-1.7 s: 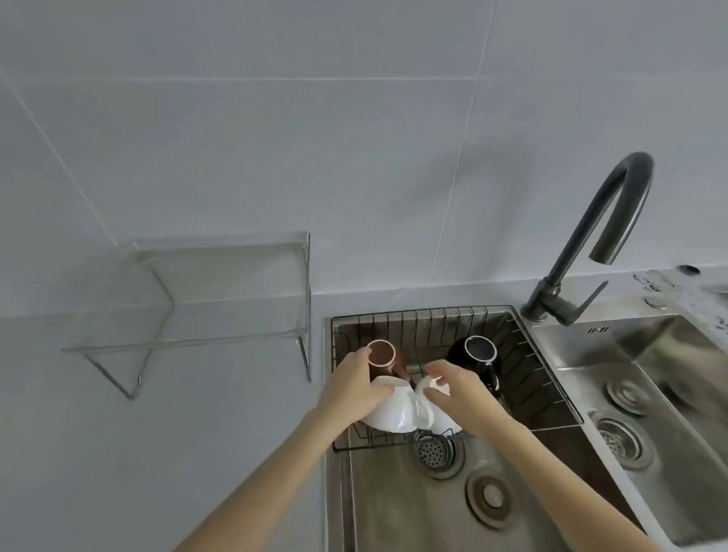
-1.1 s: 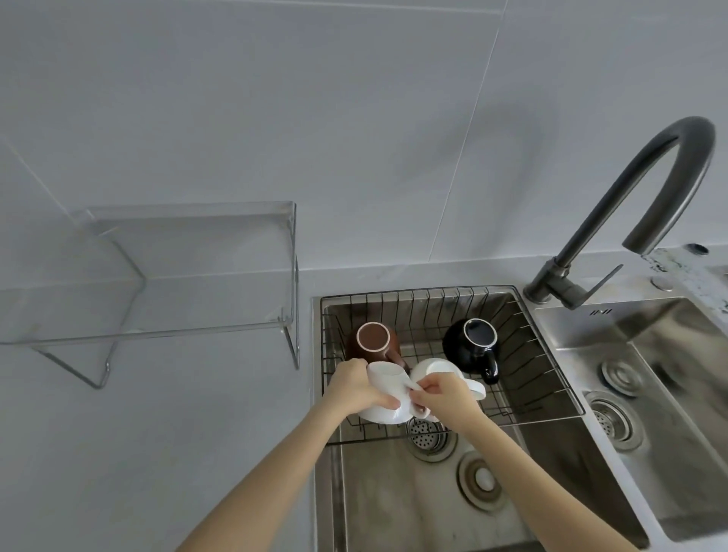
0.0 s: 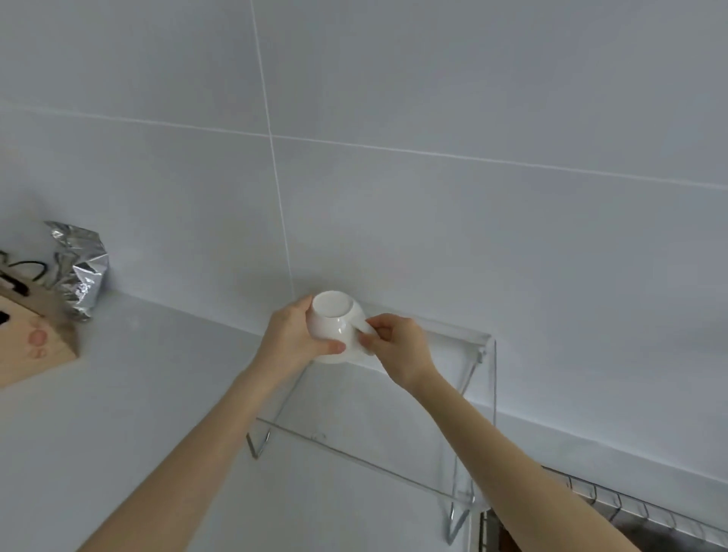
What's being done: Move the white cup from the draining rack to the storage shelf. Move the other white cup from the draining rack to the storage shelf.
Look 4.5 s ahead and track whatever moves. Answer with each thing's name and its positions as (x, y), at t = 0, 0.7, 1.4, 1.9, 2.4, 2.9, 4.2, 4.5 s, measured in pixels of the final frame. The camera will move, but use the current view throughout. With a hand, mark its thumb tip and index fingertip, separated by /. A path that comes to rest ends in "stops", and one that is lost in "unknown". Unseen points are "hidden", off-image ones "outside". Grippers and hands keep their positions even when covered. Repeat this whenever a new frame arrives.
white ceramic cup: (337, 327) (326, 320) (320, 317) stops
white ceramic cup: outside outside outside outside outside (481, 348) (436, 349) (436, 349)
left hand: (345, 349)/(333, 303) (332, 339)/(308, 303) outside outside outside/(683, 515) (500, 392)/(461, 308) (627, 514)/(632, 473) outside/(549, 497)
right hand: (360, 334)/(358, 334) (368, 334)/(369, 308) outside outside outside (513, 368)/(513, 363) (608, 471)/(595, 454) outside

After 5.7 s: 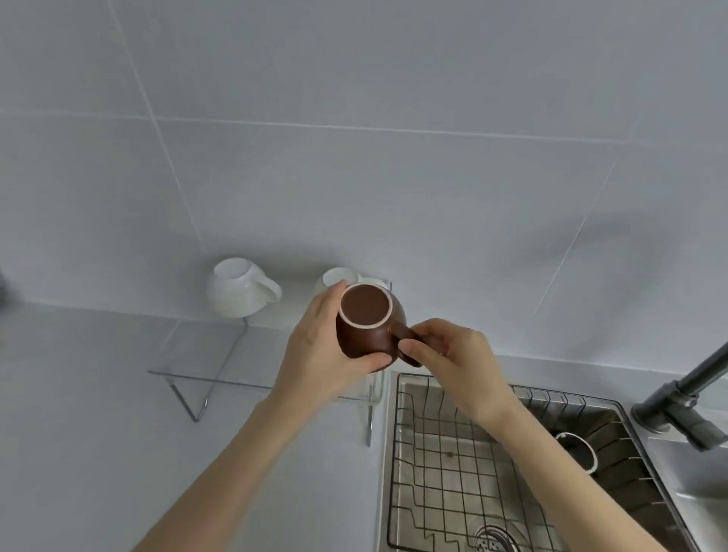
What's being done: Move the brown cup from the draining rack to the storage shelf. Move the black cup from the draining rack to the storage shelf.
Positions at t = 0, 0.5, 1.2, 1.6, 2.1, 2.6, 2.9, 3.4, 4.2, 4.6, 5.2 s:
brown ceramic cup: (371, 324) (228, 332) (206, 338) stops
black ceramic cup: (574, 458) (574, 458) (574, 458) (574, 458) (570, 461) (567, 460) (555, 437) (414, 313) (322, 351) stops
left hand: (388, 361)/(355, 281) (240, 358)/(224, 299) (217, 363)/(193, 303) (406, 360)/(394, 316) (576, 490)/(549, 440) (571, 482)/(545, 429) (558, 448)/(539, 413) (427, 337)/(394, 291) (331, 366)/(314, 338) (327, 376)/(299, 331) (327, 370)/(296, 331)
right hand: (401, 343)/(400, 346) (253, 340)/(256, 346) (237, 356)/(234, 348) (416, 343)/(418, 316) (594, 490)/(606, 483) (587, 484)/(585, 492) (587, 448)/(583, 454) (453, 319)/(445, 328) (351, 346)/(351, 357) (354, 340)/(355, 350) (354, 340)/(355, 347)

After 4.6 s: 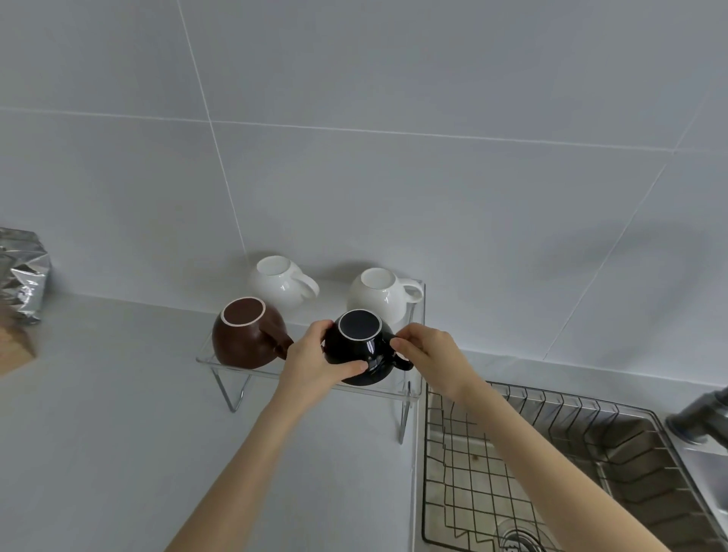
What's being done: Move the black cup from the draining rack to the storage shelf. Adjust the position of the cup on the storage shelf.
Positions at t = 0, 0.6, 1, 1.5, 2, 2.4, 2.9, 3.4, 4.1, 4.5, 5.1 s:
left hand: (368, 371)/(339, 327) (367, 365)/(336, 327) (353, 354)/(322, 311) (254, 351)/(230, 297) (260, 344)/(242, 308) (260, 345)/(237, 308) (334, 285)/(318, 262) (386, 299)/(368, 297) (367, 288)/(352, 266) (285, 290)/(278, 253) (288, 291)/(275, 253)
right hand: (394, 338)/(394, 347) (394, 338)/(394, 345) (390, 337)/(392, 332) (275, 349)/(279, 330) (296, 334)/(291, 335) (298, 334)/(291, 335) (421, 274)/(409, 266) (419, 292)/(411, 289) (410, 293)/(407, 277) (336, 280)/(321, 278) (319, 286)/(317, 298)

